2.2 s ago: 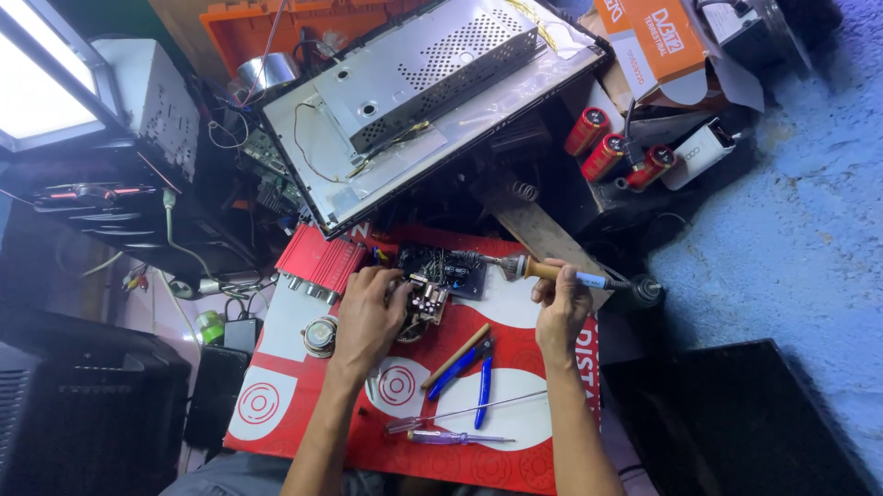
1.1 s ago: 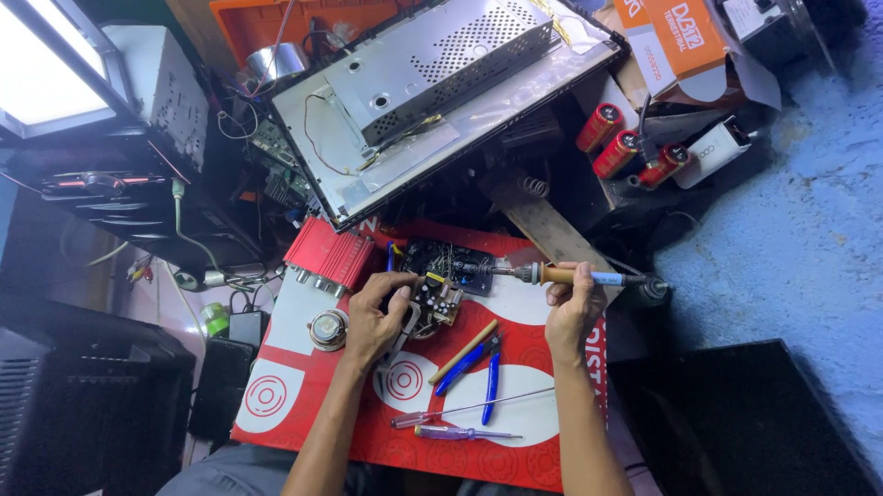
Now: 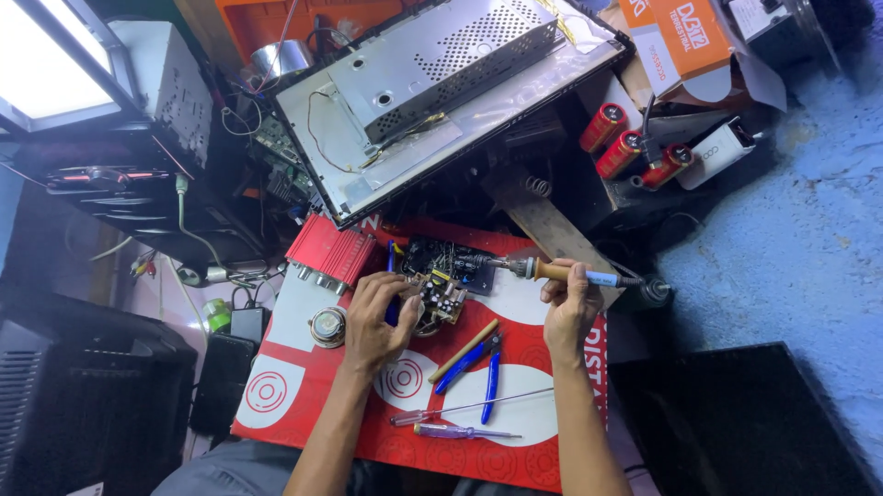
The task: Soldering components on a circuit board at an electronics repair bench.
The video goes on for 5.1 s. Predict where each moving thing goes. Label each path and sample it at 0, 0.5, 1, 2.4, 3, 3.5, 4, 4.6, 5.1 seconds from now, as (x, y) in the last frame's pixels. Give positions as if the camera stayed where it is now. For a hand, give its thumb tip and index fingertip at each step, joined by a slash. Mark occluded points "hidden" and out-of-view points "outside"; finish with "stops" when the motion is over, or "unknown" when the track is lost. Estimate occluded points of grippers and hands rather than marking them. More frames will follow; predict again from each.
long screwdriver with clear red handle: (469, 405) (469, 405) (469, 405) (469, 405) (492, 353) (485, 353) (484, 352) (481, 334) (461, 351)
wooden-handled brush: (465, 350) (465, 350) (465, 350) (465, 350) (465, 350) (465, 350) (486, 335) (476, 342) (466, 348)
left hand: (418, 296)/(409, 287) (399, 279)/(370, 266) (401, 285)/(388, 270) (480, 349)/(459, 330) (490, 353)/(486, 350) (483, 350)/(485, 330) (477, 347)/(477, 342) (482, 343)/(481, 339) (427, 304)/(429, 299)

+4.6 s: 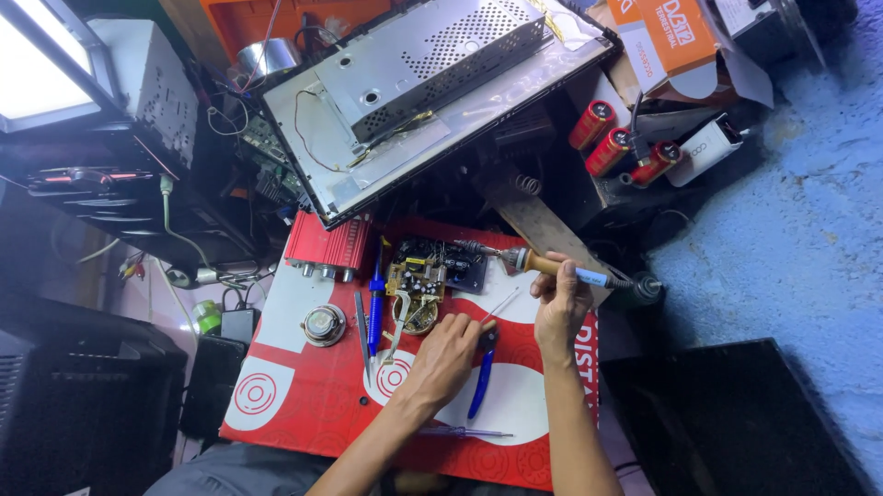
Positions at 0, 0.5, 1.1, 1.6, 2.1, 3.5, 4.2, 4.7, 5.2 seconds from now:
soldering iron with wooden and blue handle: (546, 265) (543, 261) (524, 265) (520, 263) (519, 267) (498, 299) (490, 303) stops
small tan circuit board with ribbon cable: (417, 278) (417, 278) (421, 276) (427, 268) (419, 260) stops
long screwdriver with clear red handle: (472, 332) (443, 351) stops
left hand: (474, 341)/(473, 337) (418, 303)/(420, 297) (448, 314)/(411, 280) (433, 291)/(406, 293) (424, 281)/(400, 289) (404, 282)/(392, 289) stops
right hand: (571, 262)/(546, 258) (565, 264)/(550, 250) (536, 270)/(532, 258) (535, 268)/(525, 250) (531, 268)/(521, 257) (518, 280)/(497, 290) (506, 285)/(488, 294) stops

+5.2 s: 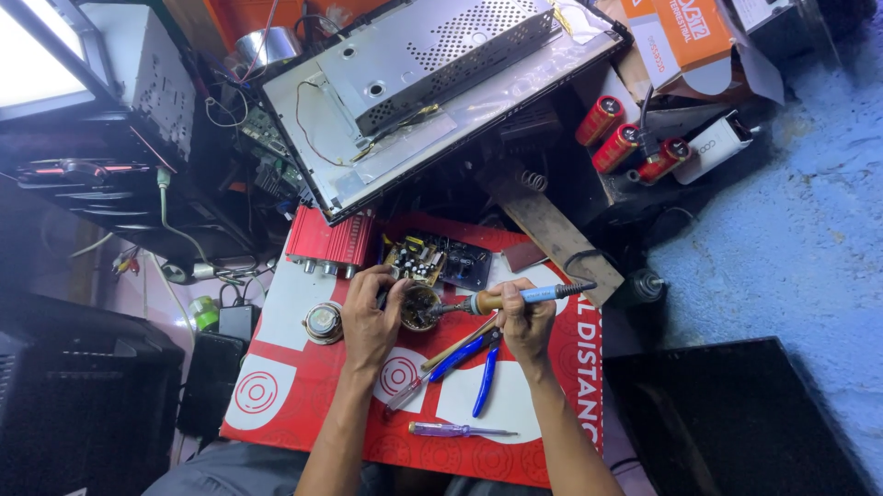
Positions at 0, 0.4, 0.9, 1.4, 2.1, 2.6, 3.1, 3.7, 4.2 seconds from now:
soldering iron with wooden and blue handle: (493, 300) (492, 301) (492, 301) (490, 300) (490, 300) (491, 300) (492, 299) (513, 298) (532, 279)
right hand: (507, 283)/(489, 291) (505, 284)/(488, 292) (508, 283)/(490, 291) (506, 283)/(489, 292) (505, 283)/(488, 291) (508, 284)/(490, 292) (509, 282)/(490, 291) (537, 281)/(513, 289) (551, 278)/(537, 261)

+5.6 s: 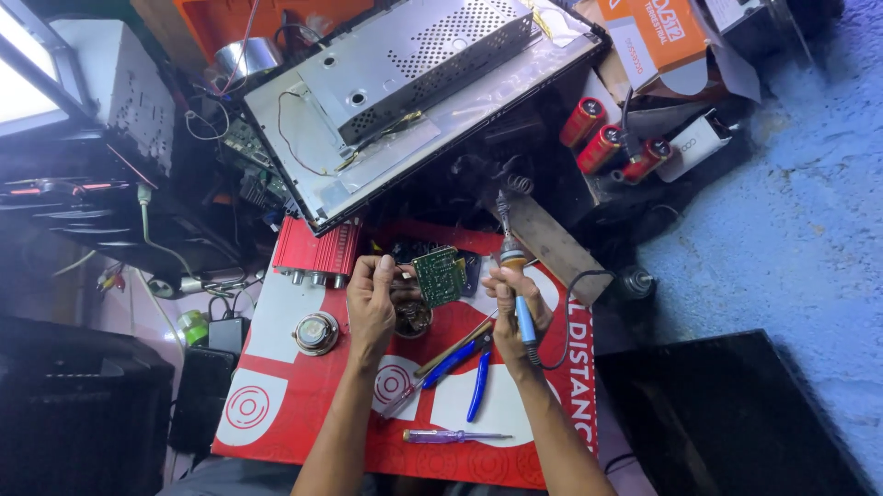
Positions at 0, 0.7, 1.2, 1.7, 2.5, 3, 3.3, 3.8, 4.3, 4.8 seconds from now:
soldering iron with wooden and blue handle: (515, 270) (512, 268) (523, 270) (517, 268) (506, 268) (501, 267) (505, 264) (504, 264) (507, 266) (497, 268)
small tan circuit board with ribbon cable: (440, 276) (470, 280) (481, 284) (477, 290) (471, 286) (471, 287) (478, 291) (475, 290) (474, 284) (468, 287)
left hand: (385, 256)/(393, 267) (431, 293)/(425, 302) (432, 310)/(444, 309) (444, 308)/(452, 286) (446, 300)/(459, 289) (441, 294)/(448, 292) (439, 291)/(443, 284) (437, 292)/(442, 283) (440, 296)/(449, 292) (455, 315)/(456, 299)
right hand: (501, 283)/(499, 270) (451, 301)/(496, 273) (462, 305)/(513, 278) (472, 315)/(517, 276) (465, 309)/(496, 273) (466, 307)/(493, 270) (479, 306)/(500, 269) (475, 305)/(498, 266) (465, 307)/(497, 270) (462, 309)/(489, 272)

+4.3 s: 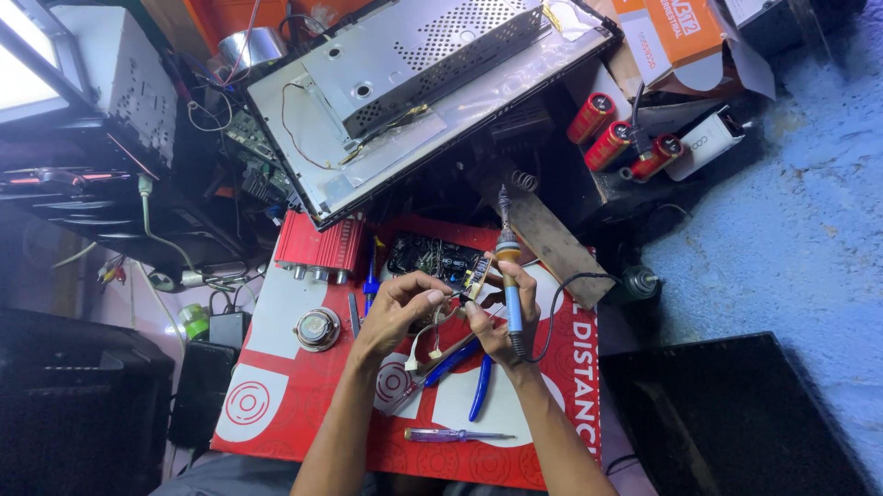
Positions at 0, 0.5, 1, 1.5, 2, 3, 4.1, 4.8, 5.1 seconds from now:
soldering iron with wooden and blue handle: (509, 263) (499, 265) (489, 264) (489, 264) (493, 261) (489, 262) stops
left hand: (441, 293)/(451, 289) (456, 312)/(457, 296) (456, 301)/(457, 295) (458, 305)/(456, 297) (453, 297)/(452, 289) stops
right hand: (466, 304)/(499, 267) (464, 306)/(491, 269) (470, 310)/(482, 269) (464, 307)/(480, 268) (456, 305)/(484, 265) (460, 305)/(481, 268) (454, 303)/(479, 270) stops

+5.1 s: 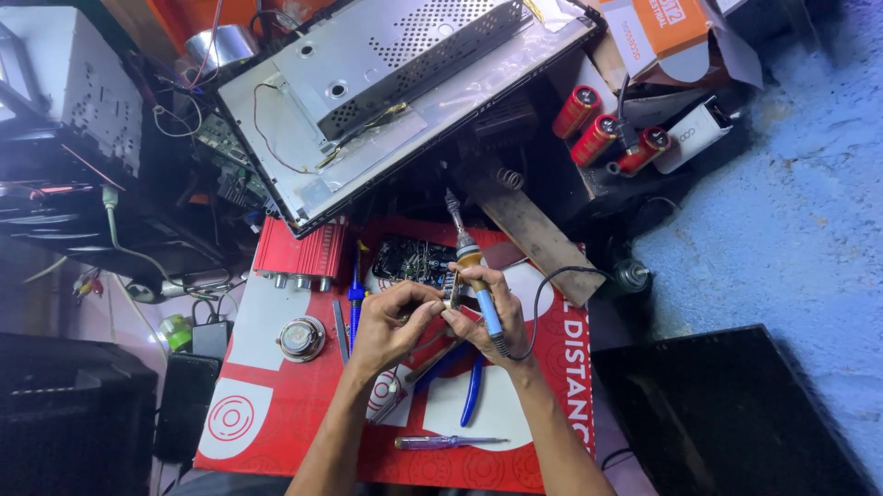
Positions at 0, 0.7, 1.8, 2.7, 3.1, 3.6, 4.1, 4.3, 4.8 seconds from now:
soldering iron with wooden and blue handle: (472, 265) (480, 264) (475, 264) (499, 259) (499, 258) (489, 262) (476, 267) stops
left hand: (438, 301)/(439, 309) (442, 298)/(445, 304) (431, 289)/(438, 293) (434, 308)/(441, 300) (445, 327)/(449, 321) (434, 317)/(442, 324) (441, 317)/(443, 324) (449, 318)/(450, 316) (460, 324)/(457, 314)
right hand: (443, 313)/(462, 275) (446, 309)/(470, 271) (440, 311)/(464, 273) (462, 295)/(492, 261) (461, 294)/(491, 262) (453, 327)/(477, 268) (448, 337)/(470, 276) (462, 328)/(467, 279) (471, 309)/(472, 274)

